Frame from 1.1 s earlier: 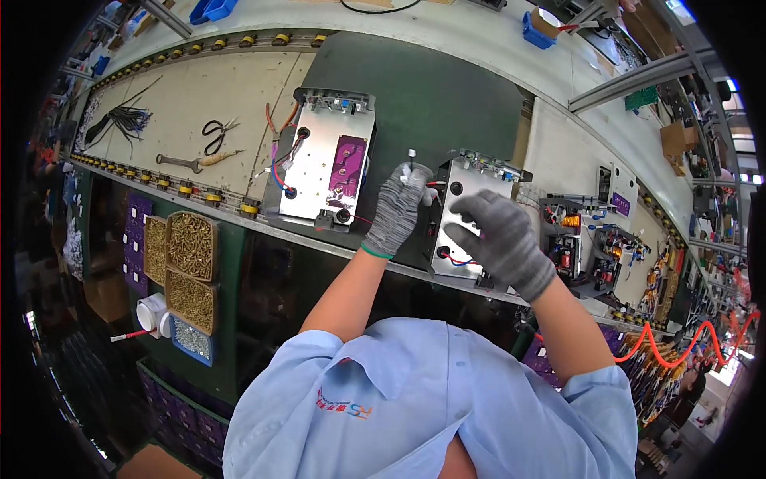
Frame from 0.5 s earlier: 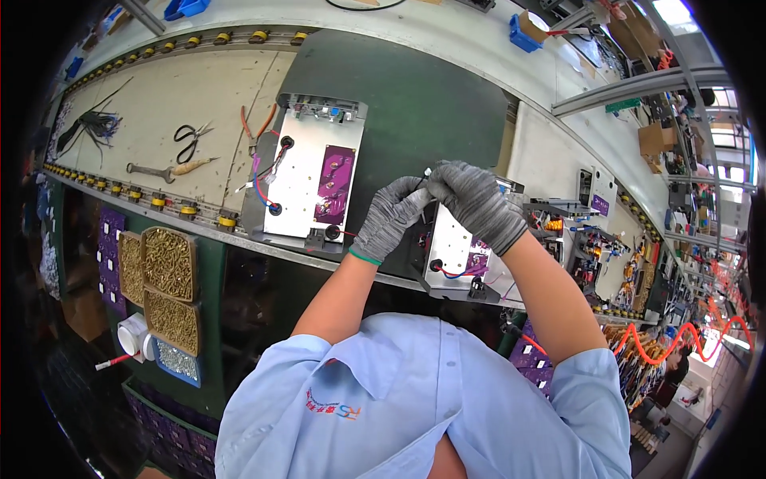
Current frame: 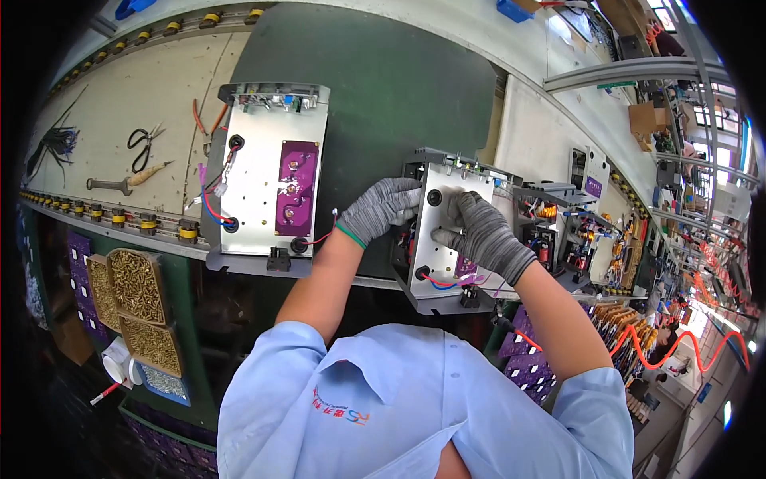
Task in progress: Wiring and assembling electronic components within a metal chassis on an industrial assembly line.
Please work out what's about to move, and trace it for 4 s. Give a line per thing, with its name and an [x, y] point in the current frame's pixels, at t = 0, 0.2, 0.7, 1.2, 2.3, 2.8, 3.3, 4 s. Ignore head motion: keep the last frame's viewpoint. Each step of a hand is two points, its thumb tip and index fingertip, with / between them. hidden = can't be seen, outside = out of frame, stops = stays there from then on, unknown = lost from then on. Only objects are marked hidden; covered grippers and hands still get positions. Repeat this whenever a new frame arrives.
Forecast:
red and black wire bundle with white connectors: hidden hidden hidden [401, 185] [414, 193] hidden hidden hidden
left hand: [421, 192]/[426, 195] [419, 192]/[426, 196] [420, 187]/[422, 199] [386, 149]/[392, 168] [408, 188]/[412, 191] [419, 185]/[420, 198] [407, 187]/[406, 196] [414, 196]/[403, 198]
right hand: [435, 238]/[454, 209] [433, 240]/[451, 208] [432, 240]/[453, 210] [424, 200]/[439, 186] [425, 194]/[436, 184] [435, 216]/[442, 217] [420, 223]/[435, 218] [422, 225]/[433, 218]

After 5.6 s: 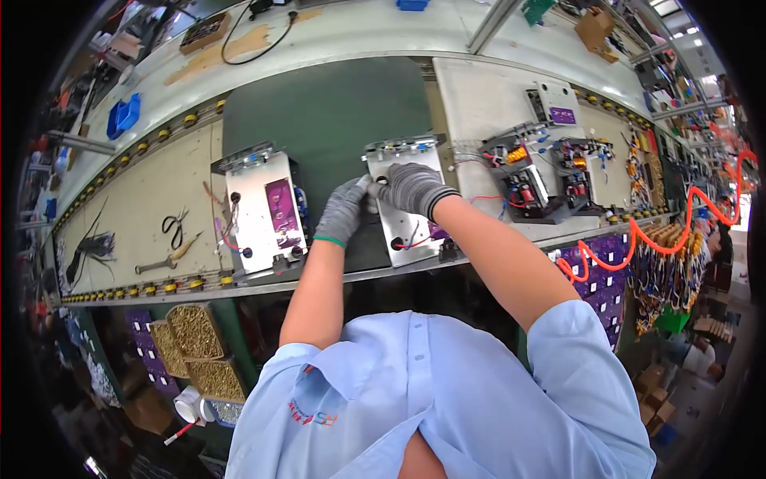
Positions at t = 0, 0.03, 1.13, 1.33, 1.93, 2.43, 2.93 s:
left hand: [365, 177]/[374, 179] [365, 178]/[375, 180] [359, 174]/[366, 180] [366, 164]/[361, 177] [357, 163]/[353, 170] [387, 168]/[386, 175] [419, 274]/[418, 238]
right hand: [374, 189]/[391, 185] [370, 186]/[389, 183] [369, 214]/[373, 200] [365, 212]/[376, 201] [356, 206]/[348, 177] [351, 172]/[349, 167] [411, 184]/[410, 181]

